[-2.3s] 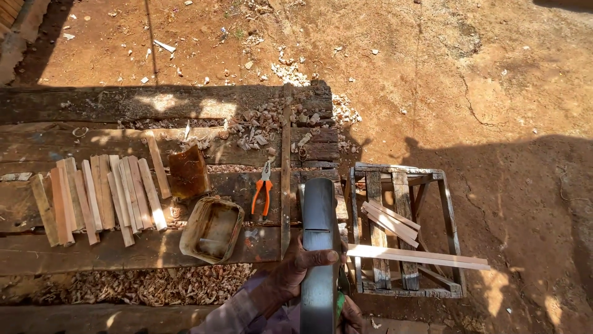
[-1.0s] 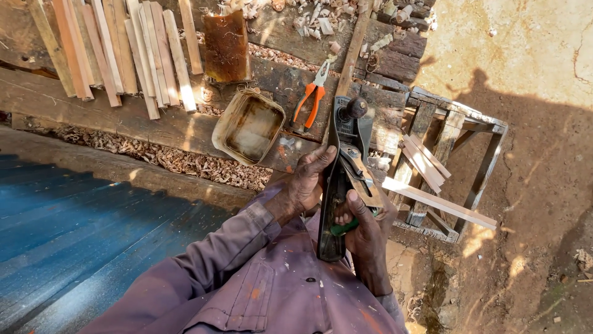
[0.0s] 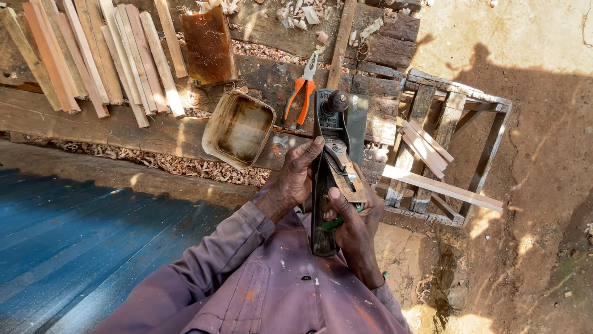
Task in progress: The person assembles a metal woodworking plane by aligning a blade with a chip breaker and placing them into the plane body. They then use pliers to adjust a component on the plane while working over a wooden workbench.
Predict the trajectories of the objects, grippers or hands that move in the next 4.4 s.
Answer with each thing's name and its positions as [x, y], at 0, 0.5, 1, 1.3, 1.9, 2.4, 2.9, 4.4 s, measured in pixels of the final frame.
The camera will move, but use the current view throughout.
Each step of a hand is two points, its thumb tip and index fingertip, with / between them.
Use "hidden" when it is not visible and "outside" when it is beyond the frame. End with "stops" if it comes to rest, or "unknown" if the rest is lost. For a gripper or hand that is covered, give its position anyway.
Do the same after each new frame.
metal hand plane: [333, 173] [330, 177] [327, 180] [327, 181] [322, 174] [312, 169] [301, 163] [317, 161]
left hand: [327, 136]/[334, 139] [340, 145]/[344, 153] [331, 153]/[338, 152] [333, 151]/[340, 152] [328, 146]/[334, 149] [317, 140]/[324, 145] [303, 135]/[310, 138] [325, 149]/[325, 148]
right hand: [333, 190]/[353, 160] [327, 201]/[347, 168] [352, 222]/[359, 201] [351, 224]/[357, 203] [347, 216]/[350, 193] [334, 188]/[333, 177] [334, 145]/[325, 152] [335, 198]/[352, 205]

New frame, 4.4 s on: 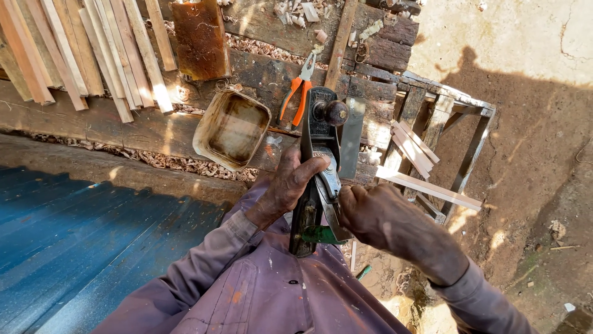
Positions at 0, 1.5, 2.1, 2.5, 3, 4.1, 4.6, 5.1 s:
metal hand plane: [318, 173] [296, 163] [329, 193] [333, 178] [341, 182] [346, 190] stops
orange-handled pliers: hidden [381, 137] [393, 207] [381, 197] [383, 199] [385, 201] stops
left hand: [327, 160]/[326, 158] [298, 131]/[317, 141] [329, 162]/[349, 151] [304, 156]/[317, 144] [327, 175]/[336, 158] [334, 191]/[341, 171] [340, 181]/[353, 172] [345, 188]/[364, 166]
right hand: [336, 211]/[353, 219] [371, 161]/[354, 145] [388, 241]/[379, 221] [383, 212]/[390, 175] [400, 201]/[386, 177] [399, 206]/[400, 167] [392, 204]/[392, 179] [398, 232]/[404, 173]

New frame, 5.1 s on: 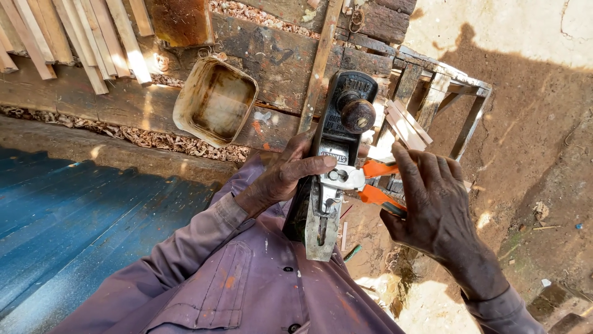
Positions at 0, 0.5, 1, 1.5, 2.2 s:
metal hand plane: [333, 163] [332, 162] [332, 160] [327, 156] [283, 145]
orange-handled pliers: [372, 182] [372, 182] [372, 184] [365, 184] [337, 136]
left hand: [332, 163]/[353, 140] [348, 161]/[348, 125] [351, 151]/[353, 121] [344, 148]/[350, 123] [280, 112]/[297, 107]
right hand: [387, 210]/[396, 147] [392, 197]/[390, 145] [384, 208]/[385, 166] [376, 210]/[378, 170] [332, 160]/[325, 148]

